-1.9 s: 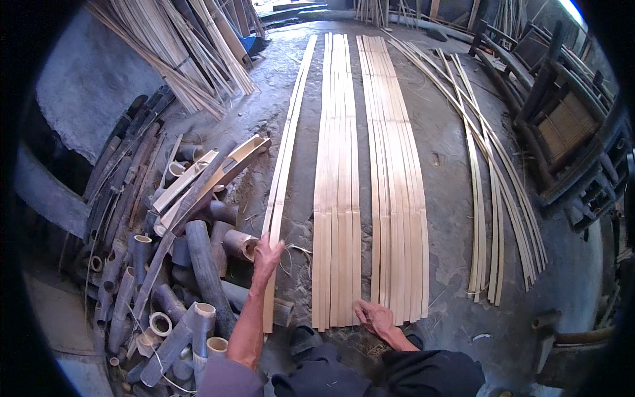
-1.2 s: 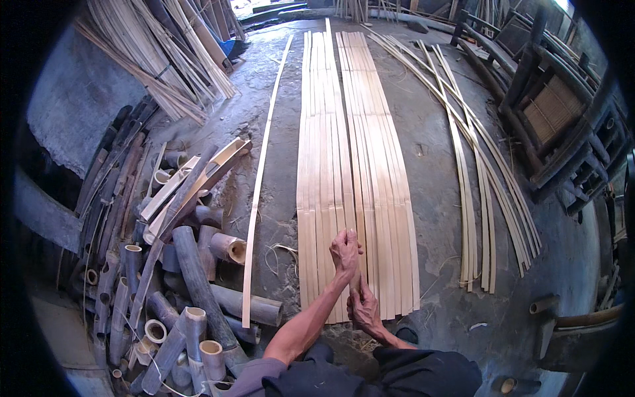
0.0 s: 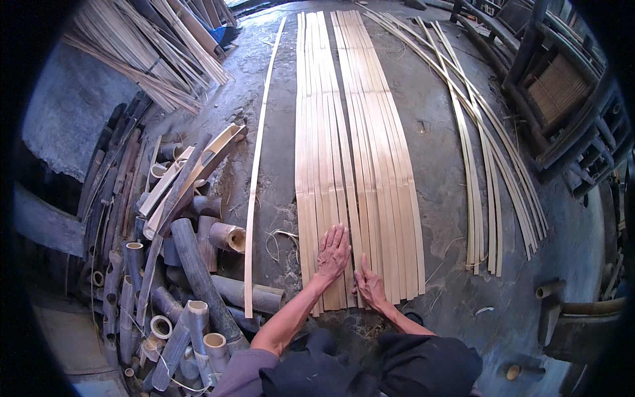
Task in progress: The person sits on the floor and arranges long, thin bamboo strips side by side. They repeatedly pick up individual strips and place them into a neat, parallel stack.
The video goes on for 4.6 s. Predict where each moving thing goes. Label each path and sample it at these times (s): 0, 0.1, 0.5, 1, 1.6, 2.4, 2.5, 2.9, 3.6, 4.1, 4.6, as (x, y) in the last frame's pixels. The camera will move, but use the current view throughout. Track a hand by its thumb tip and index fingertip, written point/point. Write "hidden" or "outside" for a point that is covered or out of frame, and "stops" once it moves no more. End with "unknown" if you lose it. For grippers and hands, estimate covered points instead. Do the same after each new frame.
long thin bamboo strip: (407, 151) (407, 151) (407, 151) (407, 151) (407, 151) (424, 148) (422, 149) (423, 149) (421, 162) (422, 162) (416, 151)
left hand: (348, 248)/(345, 229) (348, 249)/(345, 230) (347, 249)/(345, 230) (354, 238)/(346, 223) (364, 234)/(361, 222) (377, 268)/(377, 257) (370, 272)/(370, 260) (341, 265)/(343, 256) stops
right hand: (355, 274)/(365, 254) (355, 274)/(365, 253) (355, 274)/(365, 254) (364, 277)/(370, 266) (366, 278)/(371, 265) (425, 258)/(432, 246) stops

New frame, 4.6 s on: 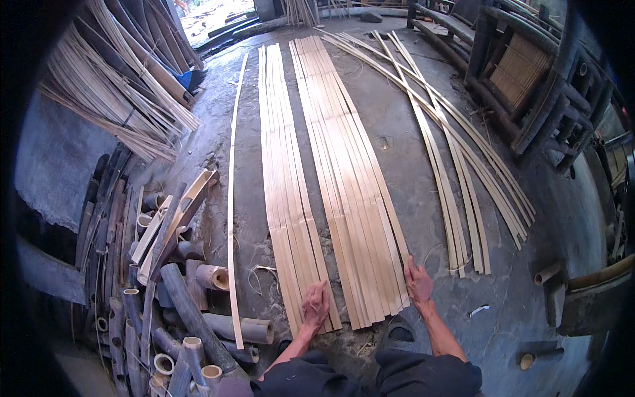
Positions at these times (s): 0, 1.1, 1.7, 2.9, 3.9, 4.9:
long thin bamboo strip: (230, 194) (228, 205) (240, 203) (262, 200) (307, 180) (313, 187)
left hand: (324, 292)/(324, 282) (253, 275)/(236, 264) (251, 257)/(240, 249) (277, 266)/(267, 257) (326, 252)/(320, 244) (335, 255)/(331, 244)
right hand: (406, 271)/(410, 258) (409, 266)/(420, 255) (409, 268)/(417, 258) (412, 270)/(419, 263) (337, 310)/(339, 316) (348, 307)/(348, 297)

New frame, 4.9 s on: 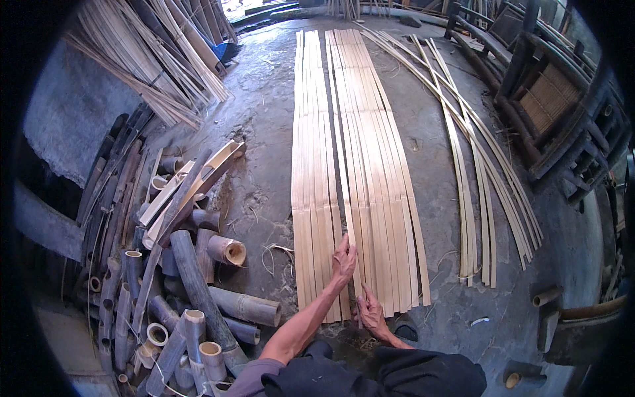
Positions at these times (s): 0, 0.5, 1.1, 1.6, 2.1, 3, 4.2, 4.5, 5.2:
long thin bamboo strip: (343, 174) (346, 177) (341, 176) (319, 169) (291, 177) (292, 181) (304, 172) (304, 177) (311, 178)
left hand: (354, 245)/(351, 233) (350, 250)/(342, 236) (345, 261)/(339, 245) (330, 233)/(334, 236) (297, 248)/(298, 253) (296, 255)/(296, 258) (307, 242)/(311, 254) (306, 250)/(307, 261) (316, 255)/(323, 261)
right hand: (359, 298)/(359, 289) (357, 295)/(361, 278) (352, 292)/(355, 275) (362, 292)/(364, 277) (358, 298)/(357, 289) (357, 304)/(355, 297) stops

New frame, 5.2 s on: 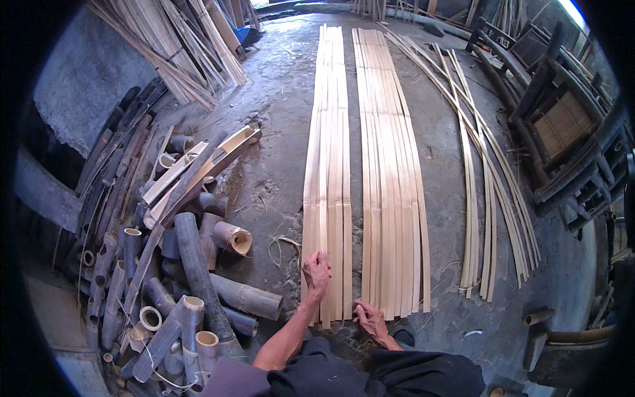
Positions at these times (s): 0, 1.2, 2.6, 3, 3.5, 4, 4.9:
long thin bamboo strip: (323, 174) (327, 175) (333, 189) (330, 185) hidden hidden hidden
pair of thin bamboo strips: hidden hidden (343, 187) (343, 187) (344, 188) (345, 185) (350, 175)
left hand: (322, 251)/(328, 258) (313, 264)/(297, 245) (316, 268)/(305, 248) (330, 270)/(324, 251) (327, 275)/(331, 257) (328, 275)/(332, 256) (338, 276)/(337, 256)
right hand: (358, 307)/(355, 302) (327, 294)/(333, 277) (328, 298)/(335, 274) (333, 295)/(346, 273) (341, 290)/(351, 272) (341, 289)/(348, 273) (349, 278)/(360, 257)

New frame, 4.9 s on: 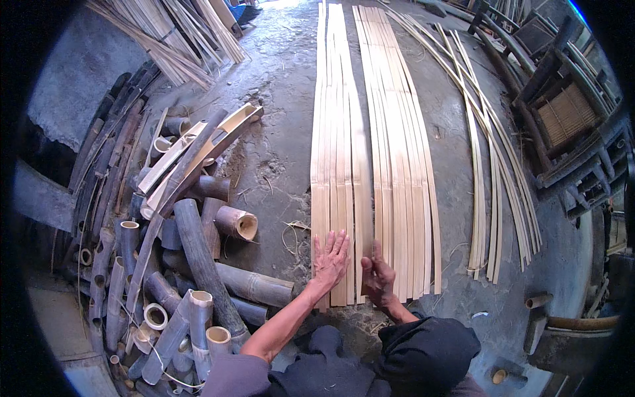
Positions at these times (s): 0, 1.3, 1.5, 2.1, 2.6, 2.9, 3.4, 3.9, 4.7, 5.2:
long thin bamboo strip: hidden (336, 160) (333, 166) (337, 168) (342, 163) (348, 157) (356, 154) (360, 155) (350, 153) (351, 156)
pair of thin bamboo strips: (360, 154) (352, 162) (352, 162) (352, 166) (355, 163) (361, 157) (368, 154) (367, 155) (362, 151) (362, 151)
left hand: (347, 258)/(346, 238) (336, 230)/(335, 227) (338, 232)/(336, 227) (341, 235)/(339, 231) (356, 236)/(357, 234) (359, 229)/(361, 231) (357, 212)/(363, 214) (362, 219)/(365, 226) (351, 229)/(348, 223) (339, 240)/(339, 221)
right hand: (362, 261)/(373, 240) (363, 264)/(368, 247) (359, 265)/(366, 245) (350, 269)/(365, 241) (356, 269)/(360, 251) (358, 262)/(361, 247) (349, 276)/(360, 249) (353, 280)/(365, 257) (353, 276)/(362, 256) (344, 282)/(353, 261)

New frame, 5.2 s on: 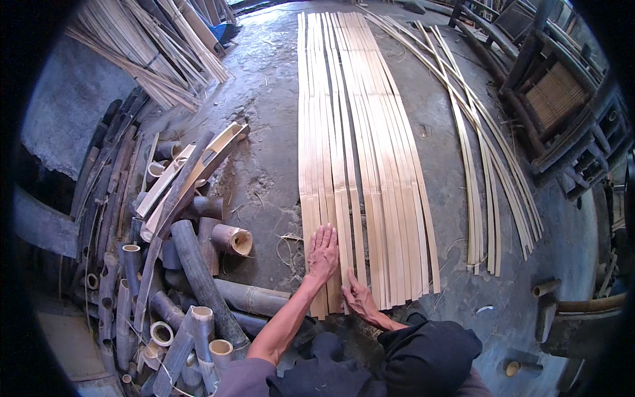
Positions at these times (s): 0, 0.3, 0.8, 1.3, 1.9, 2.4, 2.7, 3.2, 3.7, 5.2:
long thin bamboo strip: (338, 164) (363, 164) (363, 160) (358, 154) (360, 155) (357, 160) (355, 172) (352, 169) (350, 183) (343, 173)
left hand: (335, 248)/(333, 229) (349, 249)/(342, 228) (364, 257)/(360, 235) (355, 244)/(349, 224) (356, 242)/(352, 220) (355, 243)/(351, 221) (352, 244)/(349, 224) (348, 246)/(348, 227) (335, 239)/(332, 227) (338, 251)/(337, 245)
right hand: (342, 288)/(350, 268) (366, 267)/(377, 246) (375, 271)/(380, 255) (372, 270)/(378, 253) (372, 273)/(379, 257) (364, 273)/(369, 255) (359, 270)/(364, 251) (353, 275)/(363, 250) (344, 280)/(364, 249) (353, 279)/(362, 254)

